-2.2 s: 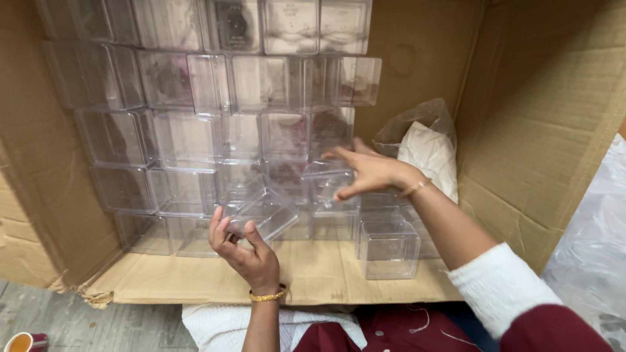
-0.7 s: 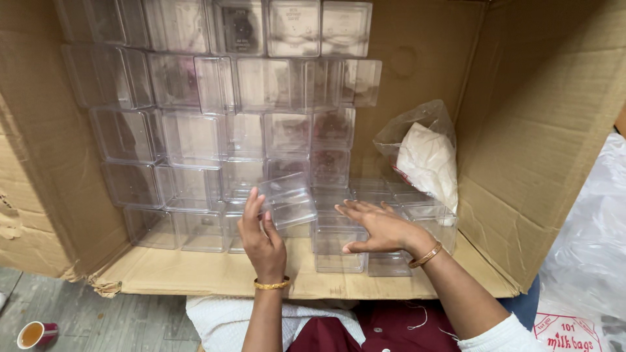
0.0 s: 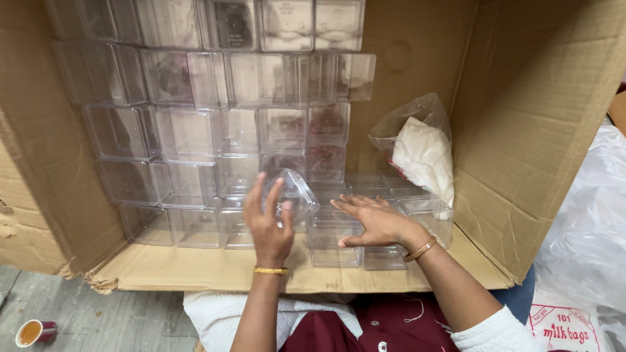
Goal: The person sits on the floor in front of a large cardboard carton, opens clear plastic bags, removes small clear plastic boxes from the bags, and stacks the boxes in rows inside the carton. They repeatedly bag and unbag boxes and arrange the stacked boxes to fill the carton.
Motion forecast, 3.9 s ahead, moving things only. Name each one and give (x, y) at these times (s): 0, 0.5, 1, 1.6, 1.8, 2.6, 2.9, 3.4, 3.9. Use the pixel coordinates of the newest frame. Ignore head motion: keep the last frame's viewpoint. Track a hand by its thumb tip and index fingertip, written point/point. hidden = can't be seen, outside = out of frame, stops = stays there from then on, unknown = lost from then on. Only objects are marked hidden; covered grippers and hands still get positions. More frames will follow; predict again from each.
clear plastic box: (291, 198) (292, 192) (284, 206) (264, 189) (270, 218) (346, 258) (351, 268) (353, 268) (327, 256)
left hand: (285, 205)/(276, 180) (318, 208)/(287, 173) (287, 199)/(273, 186) (243, 195)/(233, 182) (241, 205)/(240, 191) (314, 233)/(333, 217) (331, 235)/(349, 229) (338, 239)/(351, 237) (295, 225)/(311, 215)
right hand: (342, 248)/(334, 201) (343, 249)/(335, 201) (340, 246)/(335, 199) (283, 249)/(261, 200) (283, 269)/(274, 201) (376, 293)/(408, 193) (369, 322)/(375, 219) (367, 323)/(368, 222) (327, 306)/(332, 207)

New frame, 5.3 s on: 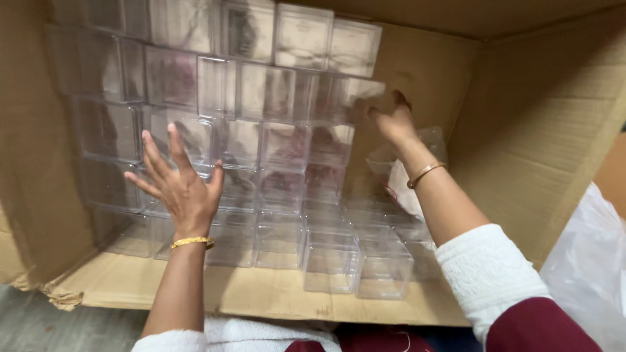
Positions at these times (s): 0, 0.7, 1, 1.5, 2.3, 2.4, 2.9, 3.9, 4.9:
clear plastic box: (362, 101) (369, 89) (332, 99) (441, 176) (453, 300) (454, 302) (464, 304) (478, 305) (478, 305)
clear plastic box: (181, 142) (230, 86) (238, 89) (276, 113) (298, 250) (353, 275) (408, 305) (418, 304) (418, 304)
clear plastic box: hidden hidden hidden hidden (410, 146) (410, 146) (410, 146) (427, 126) (353, 262)
clear plastic box: hidden hidden hidden hidden (388, 186) (388, 186) (388, 186) (367, 177) (237, 205)
left hand: (222, 165)/(168, 125) (276, 111)/(224, 58) (257, 106)/(194, 44) (282, 134)/(240, 89) (312, 275)/(269, 233) (352, 296)/(318, 252) (396, 293)/(378, 259) (368, 174)/(367, 161) (214, 244)/(201, 221)
right hand: (367, 108)/(391, 90) (385, 116)/(376, 106) (346, 104)/(334, 95) (469, 198)/(447, 122) (465, 312)/(423, 249) (465, 313)/(423, 250) (458, 292)/(430, 233) (424, 140)/(443, 100) (359, 278)/(352, 226)

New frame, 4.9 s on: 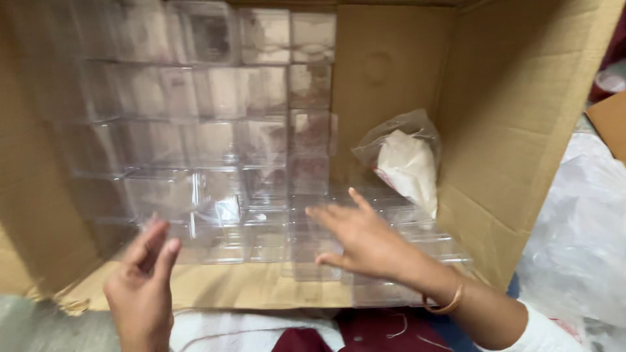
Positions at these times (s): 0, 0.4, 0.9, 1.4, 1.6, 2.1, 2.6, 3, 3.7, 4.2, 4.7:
clear plastic box: (318, 246) (321, 285) stops
clear plastic box: (201, 203) (285, 254) (321, 281) (292, 259) (296, 262) (316, 285) (325, 293) (331, 300) (331, 299) (335, 302) (265, 278)
left hand: (181, 241)/(168, 221) (261, 282)/(258, 256) (287, 282)/(283, 242) (279, 258)/(265, 238) (278, 259)/(264, 231) (286, 271)/(297, 237) (295, 267)/(318, 244) (305, 273)/(327, 252) (308, 273)/(331, 254) (310, 272)/(339, 262) (256, 289)/(240, 240)
right hand: (325, 262)/(316, 212) (314, 295)/(319, 216) (324, 295)/(351, 223) outside/(314, 273) (356, 292)/(349, 247) (339, 330)/(350, 302) (350, 351)/(374, 244) outside/(359, 251) outside/(359, 254) outside/(354, 253) (332, 343)/(338, 242)

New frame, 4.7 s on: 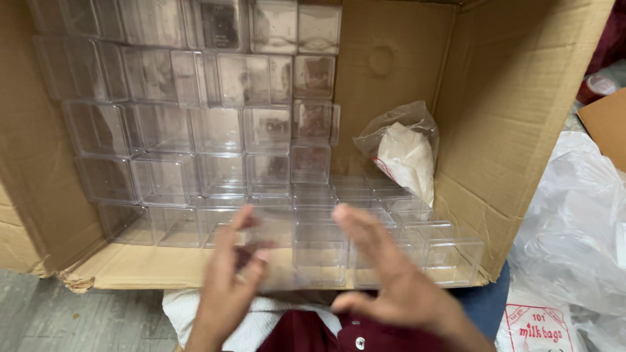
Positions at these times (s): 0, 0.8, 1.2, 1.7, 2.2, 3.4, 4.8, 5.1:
clear plastic box: (272, 249) (268, 241) (271, 239) (266, 236) (267, 228) stops
clear plastic box: (317, 123) (317, 123) (317, 120) (266, 157) (267, 255) stops
clear plastic box: (319, 29) (319, 29) (319, 29) (319, 29) (319, 29) (317, 25) (315, 78) (314, 141)
clear plastic box: hidden hidden hidden hidden (269, 78) (269, 78) (257, 71) (257, 75)
left hand: (264, 258)/(249, 213) (256, 247)/(244, 215) (259, 247)/(247, 216) (248, 246)/(243, 216) (218, 231)/(222, 214) (201, 167)/(152, 134) (266, 78)/(232, 31) (263, 85)/(246, 40)
right hand: (338, 302)/(345, 210) (428, 272)/(428, 210) (337, 131)/(340, 103) (294, 169)/(297, 130) (287, 242)/(290, 200) (331, 46)/(332, 18) (322, 95)/(313, 43) (328, 151)/(309, 108)

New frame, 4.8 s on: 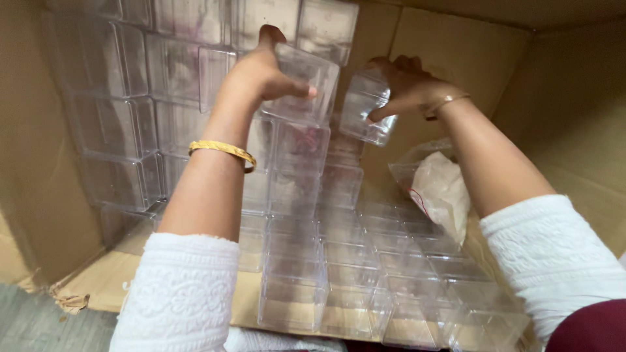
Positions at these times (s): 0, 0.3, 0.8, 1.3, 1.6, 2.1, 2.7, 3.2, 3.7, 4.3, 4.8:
clear plastic box: (370, 106) (361, 183) (344, 215) (344, 217) (345, 213) (346, 200) (346, 200) (346, 200) hidden hidden hidden
clear plastic box: (298, 85) (300, 92) (307, 90) (322, 98) (338, 120) (357, 244) (370, 243) stops
clear plastic box: hidden hidden hidden hidden (371, 107) (371, 107) (385, 180) (413, 113) (388, 221) (368, 269) (368, 269)
clear plastic box: hidden hidden hidden hidden hidden (312, 96) (318, 99) (303, 150) stops
left hand: (310, 97)/(275, 35) (306, 106)/(291, 48) (312, 97)/(278, 47) (322, 105)/(290, 57) (314, 135)/(300, 83) (345, 242)/(318, 211) (321, 116)/(325, 62) (292, 215)/(287, 176) (283, 210)/(292, 182) (280, 209)/(291, 181) (306, 135)/(307, 120)
right hand: (371, 123)/(367, 60) (374, 193)/(352, 135) (349, 219)/(338, 167) (346, 219)/(336, 168) (344, 219)/(334, 168) (344, 176)/(340, 165) (387, 193)/(392, 169) (413, 125)/(425, 97) (398, 230)/(386, 175) (351, 151)/(353, 125) (363, 149)/(368, 113)

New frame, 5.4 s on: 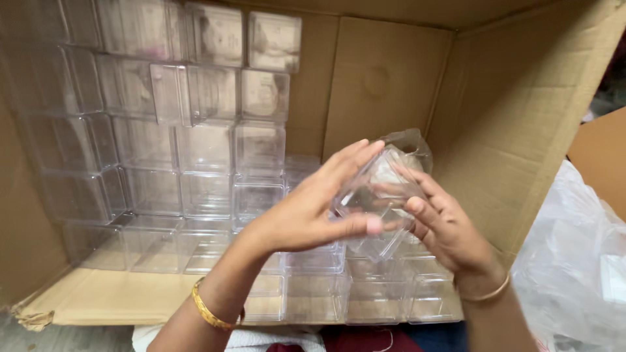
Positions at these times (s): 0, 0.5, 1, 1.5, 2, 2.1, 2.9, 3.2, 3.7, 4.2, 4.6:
clear plastic box: (377, 200) (406, 259) (399, 266) (380, 268) (373, 239) (373, 239) hidden hidden hidden hidden hidden
clear plastic box: (260, 149) (260, 149) (260, 149) (260, 149) (260, 149) (260, 149) (261, 144) (249, 216) (252, 238) (245, 246) (245, 246)
clear plastic box: (265, 96) (265, 96) (265, 96) (265, 96) (265, 96) (265, 96) (264, 90) (261, 95) (360, 150) (451, 316) outside
left hand: (368, 224)/(373, 145) (404, 312)/(408, 197) (419, 345)/(417, 197) (392, 336)/(403, 260) (241, 247)/(232, 188) (236, 237)/(231, 188) (255, 156)/(250, 112) (242, 233)/(242, 186) (249, 243)/(246, 189) (370, 307)/(370, 293) (407, 309)/(418, 279)
right hand: (412, 201)/(396, 165) (409, 306)/(430, 213) (397, 321)/(427, 226) (398, 341)/(418, 224) (357, 224)/(353, 183) (355, 195)/(351, 164) (278, 98)/(283, 67) (272, 98)/(285, 60) (385, 172)/(385, 117) (473, 340)/(474, 280) outside/(474, 305)

